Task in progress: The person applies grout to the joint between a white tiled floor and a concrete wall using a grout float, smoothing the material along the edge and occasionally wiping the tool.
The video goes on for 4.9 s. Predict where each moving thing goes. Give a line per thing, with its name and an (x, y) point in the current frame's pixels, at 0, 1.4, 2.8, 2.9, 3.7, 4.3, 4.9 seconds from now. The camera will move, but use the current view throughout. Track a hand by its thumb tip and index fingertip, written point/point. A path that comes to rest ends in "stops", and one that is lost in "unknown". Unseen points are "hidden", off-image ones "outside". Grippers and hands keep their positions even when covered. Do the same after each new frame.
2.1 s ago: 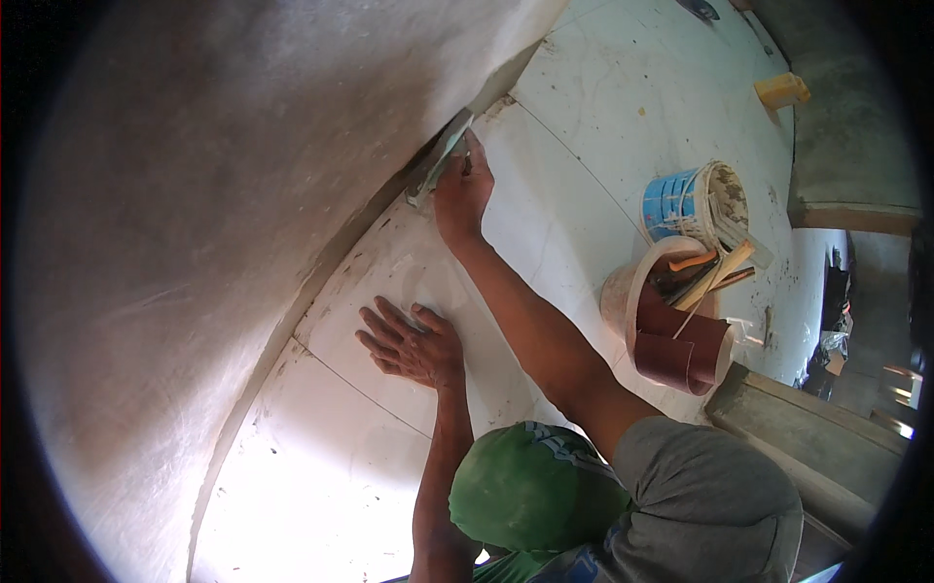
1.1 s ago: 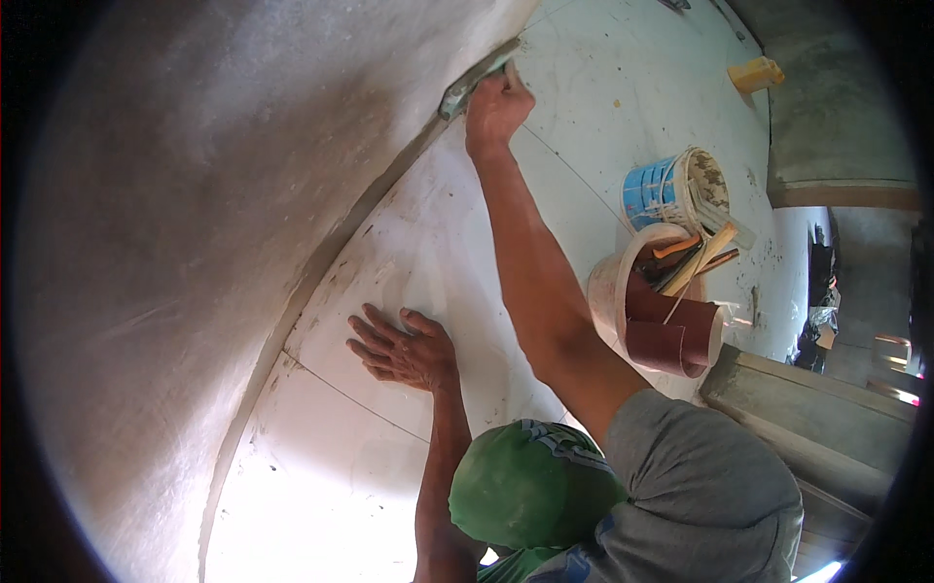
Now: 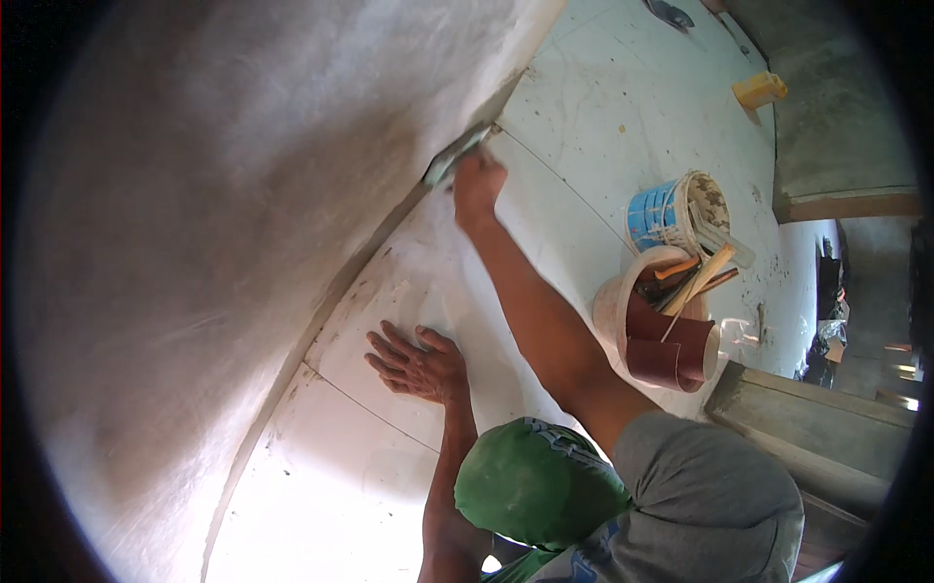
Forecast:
green sponge grout float: (457, 153) (379, 228) (495, 134) (490, 132) (477, 147) (334, 372) (516, 146)
left hand: (419, 330)/(382, 326) (394, 335)/(357, 332) (418, 332)/(385, 326) (415, 333)/(383, 328) (417, 338)/(382, 327) (500, 403)/(469, 382) (331, 460)/(302, 463)
right hand: (477, 146)/(471, 142) (391, 222)/(394, 203) (513, 127)/(504, 120) (509, 128)/(500, 122) (492, 140)/(486, 130) (350, 341)/(350, 339) (511, 137)/(519, 127)

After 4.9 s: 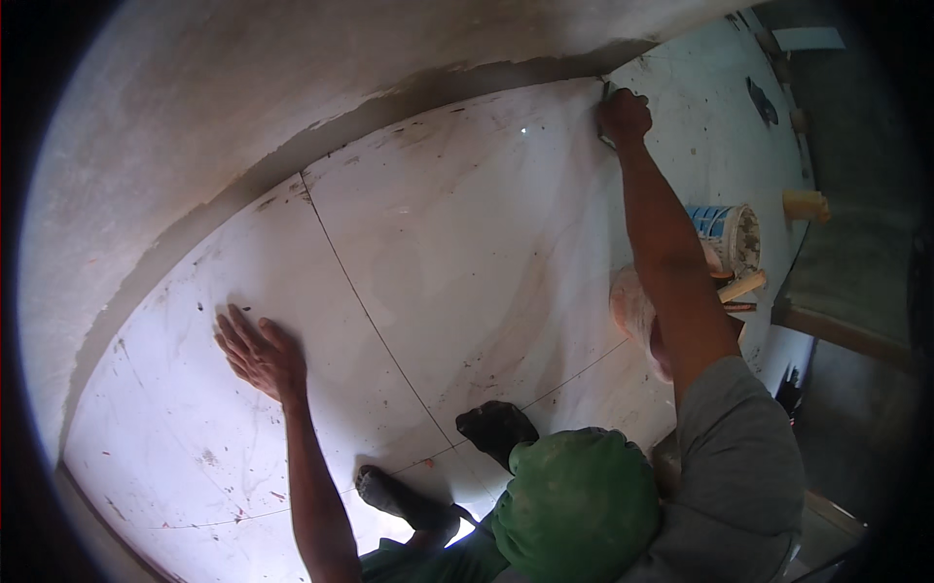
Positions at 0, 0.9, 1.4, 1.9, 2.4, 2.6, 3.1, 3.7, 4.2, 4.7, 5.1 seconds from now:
green sponge grout float: (606, 112) (426, 153) (371, 179) (318, 237) (378, 387) (360, 402) (512, 301) (392, 181) (329, 132) (441, 104) (436, 108)
left hand: (261, 319)/(227, 306) (251, 300)/(218, 285) (231, 309)/(199, 300) (232, 301)/(206, 289) (244, 328)/(246, 304) (346, 380)/(358, 346) (383, 301)/(378, 310) (243, 316)/(223, 297) (235, 329)/(211, 311) (239, 319)/(215, 301) (242, 317)/(216, 300)
right hand: (607, 101)/(615, 100) (433, 140)/(442, 130) (387, 170)/(391, 159) (323, 251)/(328, 243) (366, 395)/(356, 383) (408, 402)/(376, 388) (527, 336)/(505, 315) (416, 175)/(430, 157) (357, 120)/(392, 108) (442, 102)/(467, 96) (441, 104)/(460, 98)

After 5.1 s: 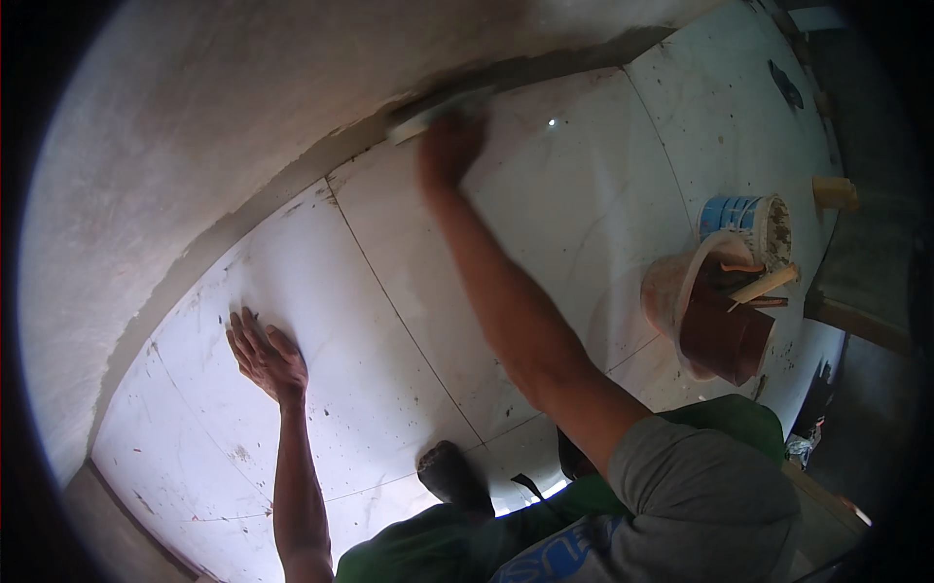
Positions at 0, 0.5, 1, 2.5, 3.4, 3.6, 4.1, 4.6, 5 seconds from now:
green sponge grout float: (439, 109) (401, 99) (543, 56) (569, 61) (518, 43) (629, 39) (292, 212) (223, 298) (382, 310)
left hand: (264, 327)/(237, 312) (251, 341)/(225, 327) (256, 334)/(230, 321) (252, 334)/(226, 324) (241, 345)/(216, 336) (251, 335)/(225, 323) (248, 340)/(220, 329) (261, 333)/(231, 322) (346, 328)/(347, 292)
right hand: (444, 105)/(463, 97) (425, 94)/(452, 83) (527, 66)/(538, 57) (579, 59)/(569, 53) (567, 40)/(565, 45) (623, 42)/(627, 54) (333, 178)/(343, 167) (240, 269)/(245, 252) (376, 290)/(353, 294)

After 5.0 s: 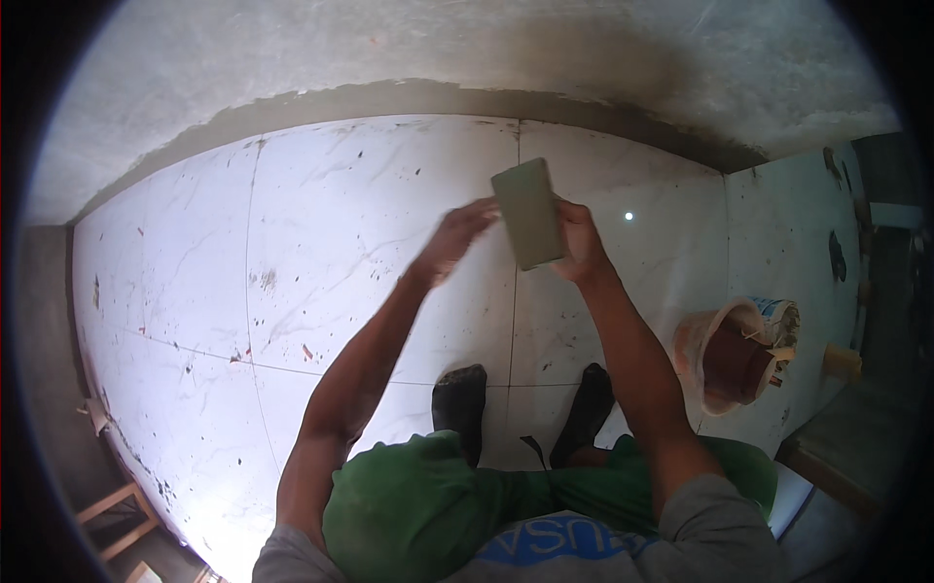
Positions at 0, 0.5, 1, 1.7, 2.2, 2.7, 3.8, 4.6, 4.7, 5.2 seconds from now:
green sponge grout float: (528, 213) (491, 197) (444, 176) (487, 100) (556, 105) (454, 98) (430, 105) (460, 108) (505, 110) (580, 183)
left hand: (482, 216)/(490, 198) (476, 203)/(487, 184) (436, 161)/(438, 154) (497, 103)/(475, 108) (532, 103)/(510, 109) (468, 102)/(451, 109) (439, 110)/(420, 114) (456, 110)/(440, 119) (510, 114)/(491, 118) (568, 190)/(554, 183)
right hand: (538, 195)/(513, 191) (510, 199)/(488, 200) (618, 201)/(613, 168) (599, 205)/(610, 175) (614, 202)/(628, 175) (604, 202)/(616, 172) (605, 202)/(614, 173) (605, 203)/(615, 172) (603, 201)/(615, 170) (615, 202)/(633, 178)

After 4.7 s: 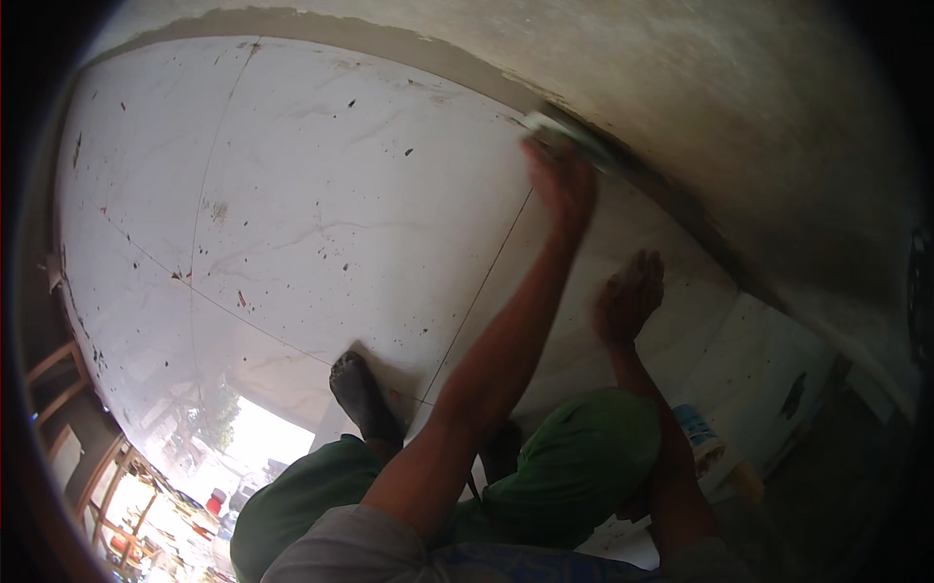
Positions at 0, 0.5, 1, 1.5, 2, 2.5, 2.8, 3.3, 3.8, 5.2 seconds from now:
green sponge grout float: (572, 137) (604, 256) (629, 285) (656, 310) (630, 311) (464, 98) (338, 118) (368, 23) (340, 22) (244, 25)
left hand: (575, 145)/(552, 136) (588, 260)/(578, 240) (612, 294)/(602, 267) (592, 313)/(589, 320) (608, 315)/(604, 295) (460, 82)/(454, 64) (315, 110)/(310, 95) (350, 30)/(331, 22) (321, 29)/(304, 19) (235, 27)/(242, 26)
right hand: (617, 279)/(648, 255) (628, 282)/(659, 271) (620, 316)/(613, 301) (657, 325)/(653, 311) (628, 324)/(622, 305) (542, 284)/(546, 277) (526, 251)/(533, 235) (394, 182)/(408, 133) (407, 176)/(415, 129) (393, 179)/(400, 131)

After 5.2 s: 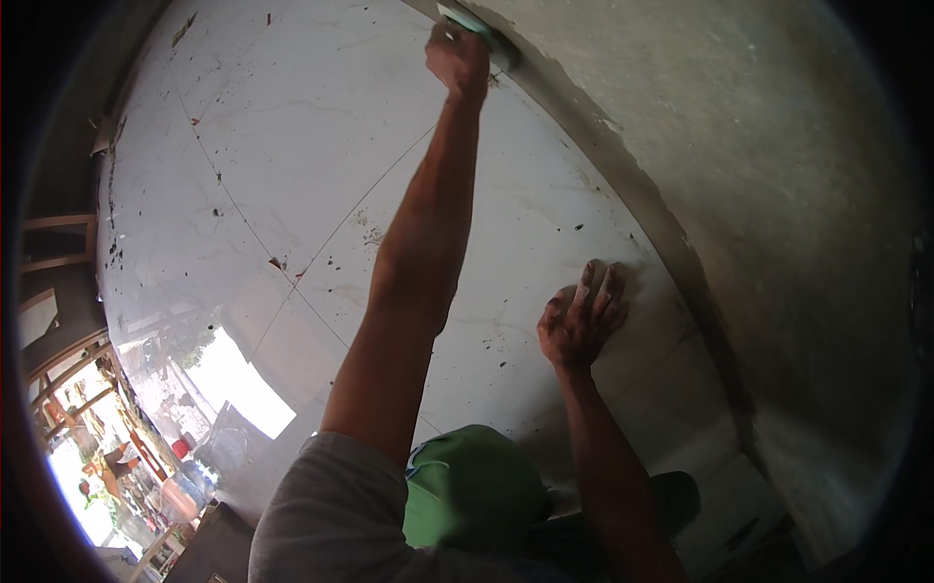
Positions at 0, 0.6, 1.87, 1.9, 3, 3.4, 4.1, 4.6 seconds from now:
green sponge grout float: (477, 32) (633, 171) (600, 129) (574, 101) (559, 101) (695, 298) (613, 148) (591, 129)
left hand: (470, 30)/(470, 29) (610, 161)/(601, 133) (593, 128)/(583, 111) (567, 106)/(560, 93) (561, 103)/(552, 93) (691, 304)/(687, 278) (598, 146)/(589, 120) (589, 128)/(561, 99)
right hand: (562, 298)/(593, 265) (558, 298)/(599, 269) (567, 298)/(601, 266) (565, 298)/(599, 266) (560, 296)/(596, 264) (561, 294)/(598, 268) (632, 414)/(660, 404) (635, 413)/(665, 405)

